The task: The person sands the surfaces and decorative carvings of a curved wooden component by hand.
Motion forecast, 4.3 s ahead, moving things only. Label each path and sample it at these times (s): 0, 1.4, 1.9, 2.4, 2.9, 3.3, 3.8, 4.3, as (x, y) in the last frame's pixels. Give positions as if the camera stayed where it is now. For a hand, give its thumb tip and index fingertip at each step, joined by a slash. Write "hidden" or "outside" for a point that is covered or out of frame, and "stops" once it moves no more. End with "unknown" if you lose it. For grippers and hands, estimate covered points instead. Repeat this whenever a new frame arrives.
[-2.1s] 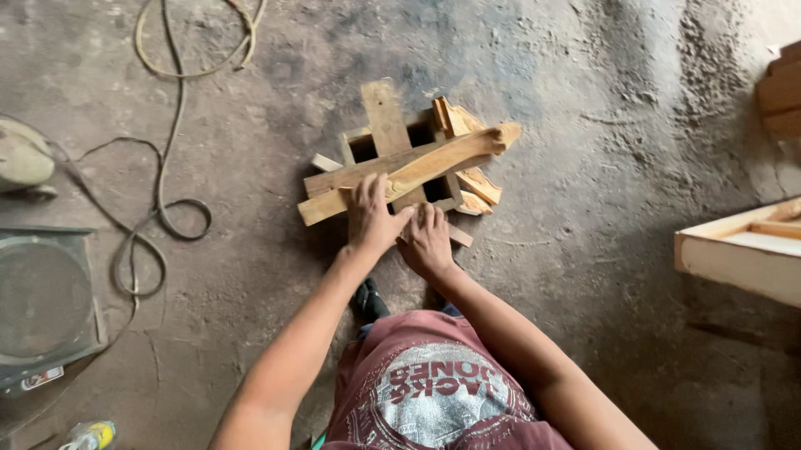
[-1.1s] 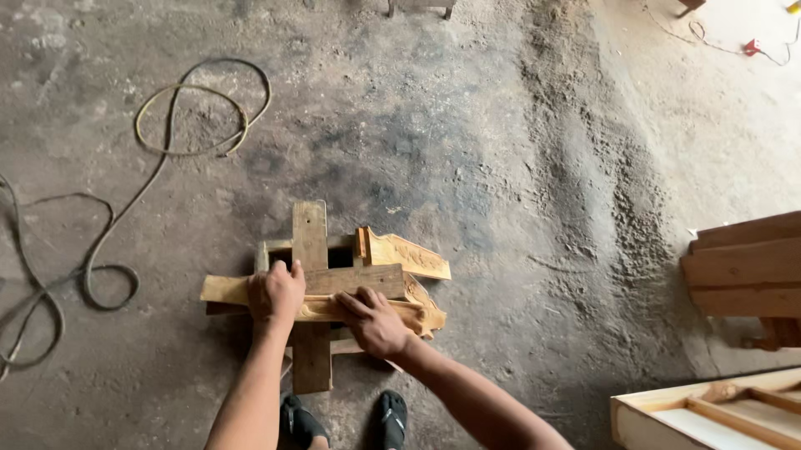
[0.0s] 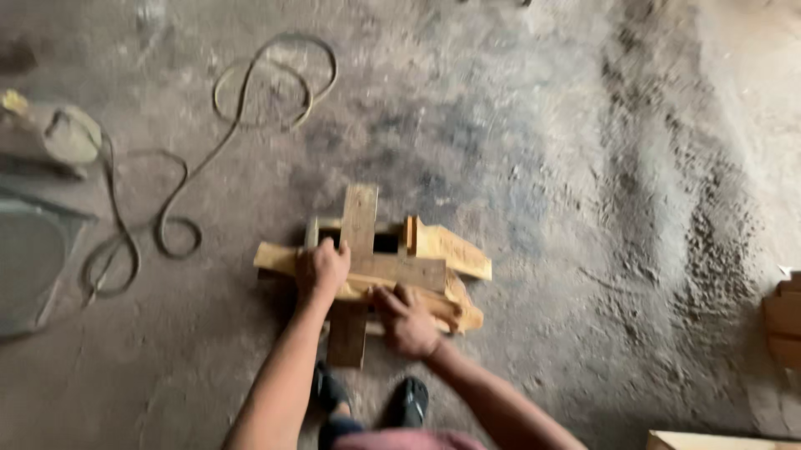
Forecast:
curved carved wooden leg: (367, 288) (359, 280) (363, 278) (397, 280) (404, 262) (409, 266) stops
folded sandpaper piece: (382, 301) (366, 281) (494, 322) (450, 313) (406, 274) (443, 311) hidden hidden
left hand: (346, 242)/(333, 254) (340, 232)/(330, 245) (354, 234)/(335, 245) (375, 300)/(359, 281) (377, 291)/(372, 268) (371, 301)/(371, 274) (374, 297)/(370, 275) (380, 295)/(375, 272)
right hand: (382, 321)/(372, 292) (382, 290)/(374, 276) (483, 325)/(489, 331) (439, 317)/(447, 301) (405, 286)/(405, 275) (444, 306)/(445, 302) (441, 259)/(449, 267) (436, 251)/(445, 253)

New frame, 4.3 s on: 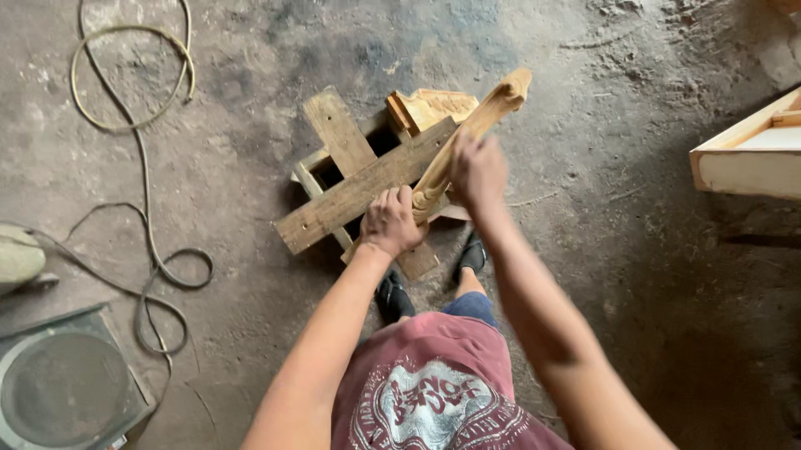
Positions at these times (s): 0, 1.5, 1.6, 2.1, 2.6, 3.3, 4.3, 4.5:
curved carved wooden leg: (437, 172) (442, 167) (441, 161) (442, 154) (442, 169) (440, 171) (440, 160) (441, 169)
folded sandpaper piece: hidden (479, 124) (470, 135) (424, 191) (479, 125) (463, 153) (470, 136) (472, 133)
right hand: (457, 139)/(466, 135) (472, 132)/(472, 121) (440, 173)/(438, 163) (431, 196)/(427, 188) (478, 125)/(475, 126) (463, 150)/(453, 147) (436, 170)/(439, 156) (467, 141)/(465, 127)

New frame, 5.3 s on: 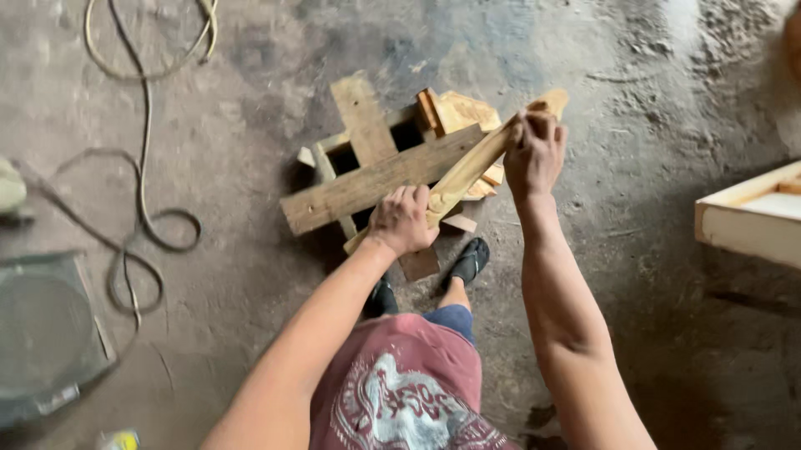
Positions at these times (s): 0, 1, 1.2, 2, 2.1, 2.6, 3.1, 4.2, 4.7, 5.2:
curved carved wooden leg: (459, 176) (457, 183) (434, 194) (427, 194) (428, 186) (438, 178) (439, 178) (420, 176) stops
folded sandpaper piece: (531, 121) (441, 220) (526, 234) (516, 163) (515, 164) (509, 164) (504, 165) (417, 177) (448, 177) (454, 174)
left hand: (431, 224)/(423, 200) (445, 216)/(429, 201) (411, 223)/(406, 202) (398, 209)/(399, 188) (408, 200)/(405, 184) (414, 195)/(422, 177) (423, 198)/(421, 175) (399, 194)/(403, 168) (398, 196)/(401, 175) (397, 197)/(402, 176)
right hand: (518, 126)/(519, 116) (446, 227)/(445, 213) (525, 240)/(520, 229) (504, 173)/(500, 175) (464, 182)/(469, 180) (467, 205)/(460, 199) (505, 173)/(498, 169) (419, 172)/(429, 166) (431, 176)/(446, 171) (437, 180)/(457, 171)

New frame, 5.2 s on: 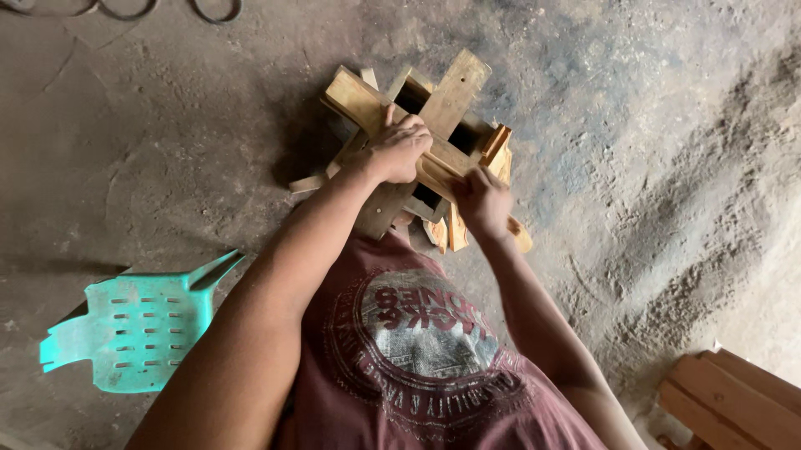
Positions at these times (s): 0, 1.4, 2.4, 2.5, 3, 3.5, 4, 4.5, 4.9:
curved carved wooden leg: (429, 165) (425, 154) (415, 141) (412, 152) (422, 148) (421, 153) (418, 151) (422, 148) (420, 158)
folded sandpaper piece: (462, 184) (538, 238) (474, 193) (446, 173) (485, 204) (497, 229) (487, 212) (466, 191) (472, 191)
left hand: (402, 158)/(419, 151) (419, 167)/(431, 131) (447, 109)/(425, 83) (448, 107)/(428, 82) (445, 113)/(428, 93) (443, 111)/(426, 102) (443, 113)/(423, 105) (445, 107)/(428, 95) (441, 112)/(424, 101)
right hand: (448, 174)/(466, 183) (537, 253)/(535, 233) (473, 208)/(465, 182) (455, 195)/(448, 170) (477, 213)/(472, 193) (483, 233)/(479, 210) (481, 224)/(477, 199) (467, 209)/(468, 182) (469, 207)/(470, 183)

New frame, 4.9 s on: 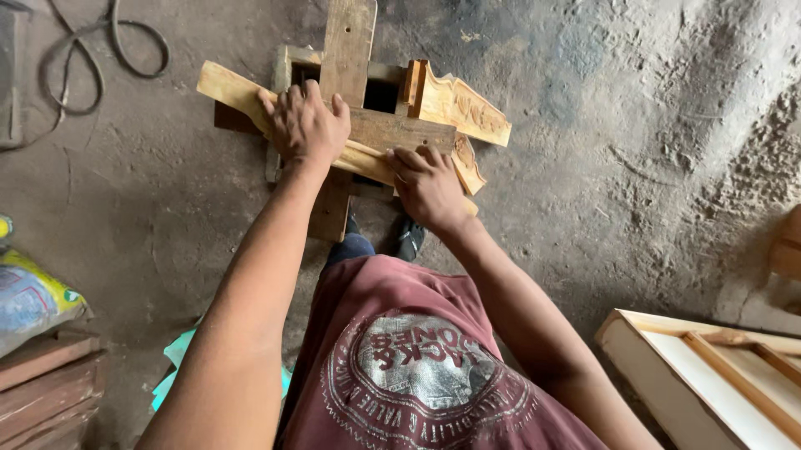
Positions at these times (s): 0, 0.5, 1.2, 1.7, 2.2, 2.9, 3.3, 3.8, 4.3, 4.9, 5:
curved carved wooden leg: (340, 150) (338, 146) (344, 155) (343, 158) (336, 149) (334, 150) (338, 153) (333, 146) (329, 130) (331, 127) (332, 134)
folded sandpaper piece: (399, 164) (396, 157) (390, 171) (364, 164) (398, 170) (484, 189) (462, 191) (480, 218) (475, 181) (441, 159) (436, 155)
left hand: (334, 93)/(313, 92) (328, 95)/(308, 91) (332, 101)/(313, 97) (331, 96)/(310, 88) (329, 104)/(309, 98) (329, 97)/(308, 91) (327, 97)/(307, 91) (327, 89)/(305, 81) (384, 99)/(355, 73) (381, 100)/(356, 84) (382, 105)/(356, 81)
right hand: (404, 182)/(394, 156) (393, 193)/(390, 170) (390, 198)/(380, 170) (376, 180)/(361, 160) (400, 198)/(388, 172) (481, 207)/(472, 194) (459, 202)/(455, 180) (475, 229)/(472, 208) (470, 187)/(475, 176) (427, 162)/(446, 159) (424, 162)/(442, 159)

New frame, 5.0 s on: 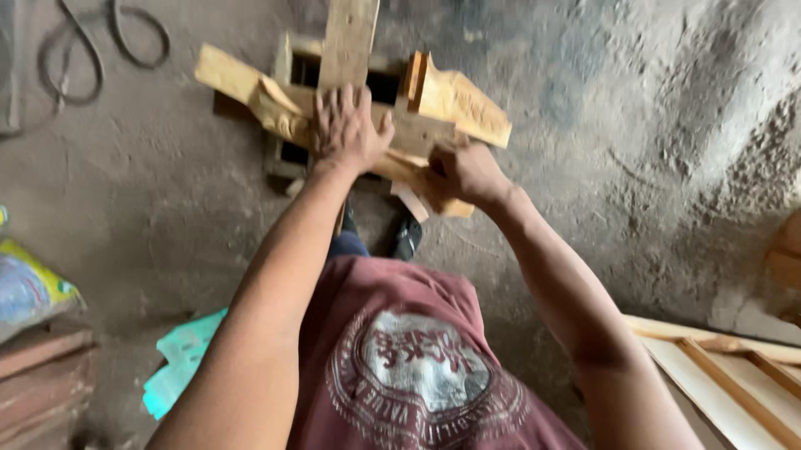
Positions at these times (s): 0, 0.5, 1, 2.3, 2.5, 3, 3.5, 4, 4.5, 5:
curved carved wooden leg: (337, 139) (338, 142) (337, 141) (344, 150) (347, 152) (353, 145) (360, 156) (362, 152) (359, 149) (363, 142)
folded sandpaper piece: (438, 162) (475, 208) (461, 197) (494, 158) (474, 174) (507, 151) (495, 181) (479, 184) (481, 138) (489, 143)
left hand: (386, 111)/(362, 88) (384, 114)/(360, 93) (390, 125)/(372, 91) (400, 172)/(398, 141) (399, 173)/(398, 142) (405, 168)/(403, 139) (410, 168)/(406, 139) stops
right hand: (427, 169)/(444, 166) (466, 203)/(484, 204) (449, 205)/(456, 183) (483, 157)/(490, 153) (461, 178)/(474, 164) (492, 152)/(490, 164) (482, 175)/(496, 161) (482, 182)/(490, 169) (477, 150)/(497, 127) (477, 158)/(491, 140)

